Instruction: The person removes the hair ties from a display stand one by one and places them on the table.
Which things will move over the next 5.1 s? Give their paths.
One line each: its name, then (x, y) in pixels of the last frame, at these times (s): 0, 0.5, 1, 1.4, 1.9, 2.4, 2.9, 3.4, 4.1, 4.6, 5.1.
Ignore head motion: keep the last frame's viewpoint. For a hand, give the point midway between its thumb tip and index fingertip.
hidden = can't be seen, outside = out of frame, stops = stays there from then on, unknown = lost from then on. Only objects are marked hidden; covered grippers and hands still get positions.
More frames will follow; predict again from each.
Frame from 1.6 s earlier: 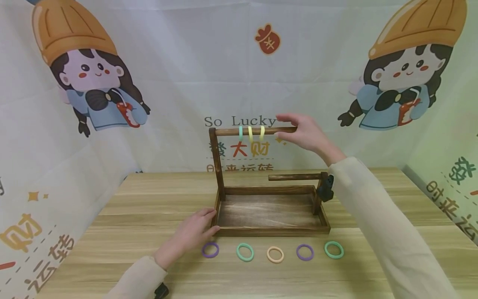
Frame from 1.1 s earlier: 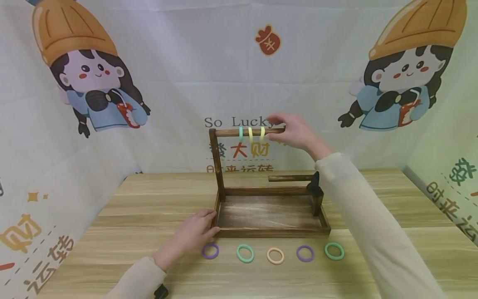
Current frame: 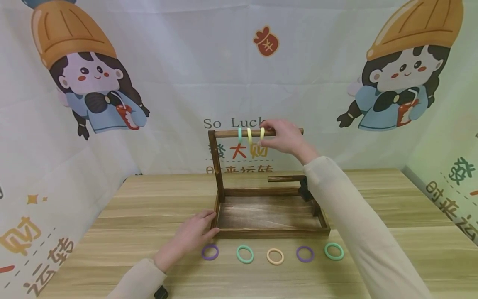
yellow hair tie: (262, 134) (276, 131) (290, 130) (300, 131) (309, 134) (317, 141) (323, 149) (331, 159) (341, 174) (347, 188) (353, 204)
right hand: (251, 136) (264, 134) (276, 133) (285, 134) (295, 137) (300, 143) (305, 150) (312, 159) (321, 173) (326, 186) (331, 200)

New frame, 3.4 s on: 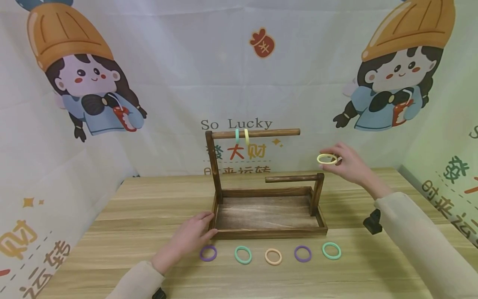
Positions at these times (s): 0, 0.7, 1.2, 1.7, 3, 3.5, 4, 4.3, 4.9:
yellow hair tie: (327, 159) (338, 174) (343, 188) (349, 203) (357, 240) (356, 245) stops
right hand: (308, 159) (318, 173) (323, 186) (329, 200) (336, 235) (335, 234) (332, 205) (330, 186) (320, 155)

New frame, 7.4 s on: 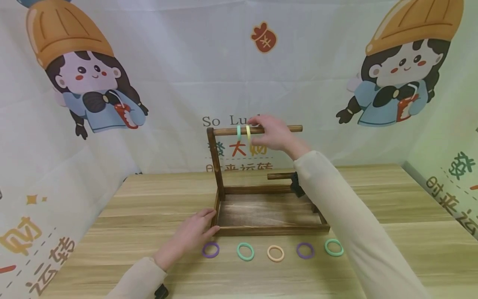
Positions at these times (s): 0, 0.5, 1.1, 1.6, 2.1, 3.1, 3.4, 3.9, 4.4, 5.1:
yellow hair tie: (249, 132) (248, 132) (254, 130) (271, 129) (285, 126) (308, 126) (314, 129) (322, 140) (330, 153) (349, 173)
right hand: (243, 134) (241, 135) (245, 133) (260, 132) (273, 130) (294, 130) (300, 131) (308, 140) (316, 153) (333, 172)

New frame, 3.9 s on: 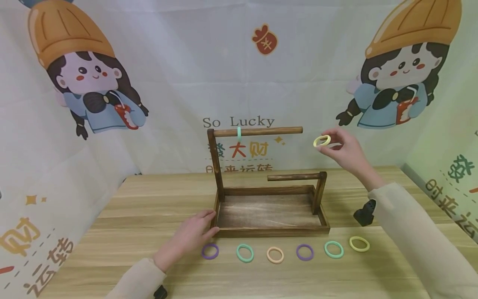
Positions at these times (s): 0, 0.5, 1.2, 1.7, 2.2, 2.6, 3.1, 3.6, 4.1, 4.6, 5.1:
yellow hair tie: (322, 141) (330, 155) (349, 175) (364, 193) (373, 212) (375, 226) (379, 235) stops
right hand: (308, 142) (316, 155) (333, 173) (347, 190) (356, 207) (359, 221) (362, 229) (362, 220) (339, 195) (319, 183) (296, 165)

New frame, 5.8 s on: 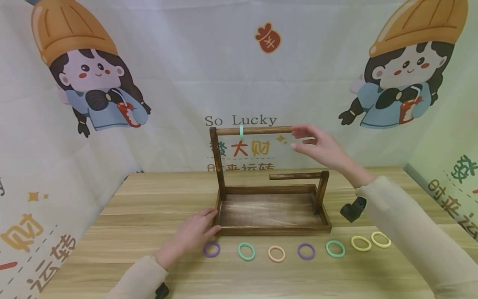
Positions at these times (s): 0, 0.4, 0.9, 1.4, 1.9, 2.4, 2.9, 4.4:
mint green hair tie: (241, 130) (241, 130) (241, 130) (241, 130) (241, 131) (241, 132) (246, 131) (264, 130)
right hand: (282, 138) (273, 123) (254, 124) (240, 129) (235, 133) (234, 134) (239, 134) (255, 134)

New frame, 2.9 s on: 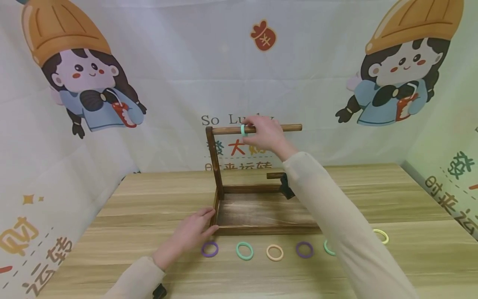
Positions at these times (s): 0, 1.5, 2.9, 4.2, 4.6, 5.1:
mint green hair tie: (243, 130) (261, 129) (308, 126) (346, 158) (360, 171) (379, 188)
right hand: (236, 134) (251, 133) (295, 130) (330, 157) (343, 168) (359, 185)

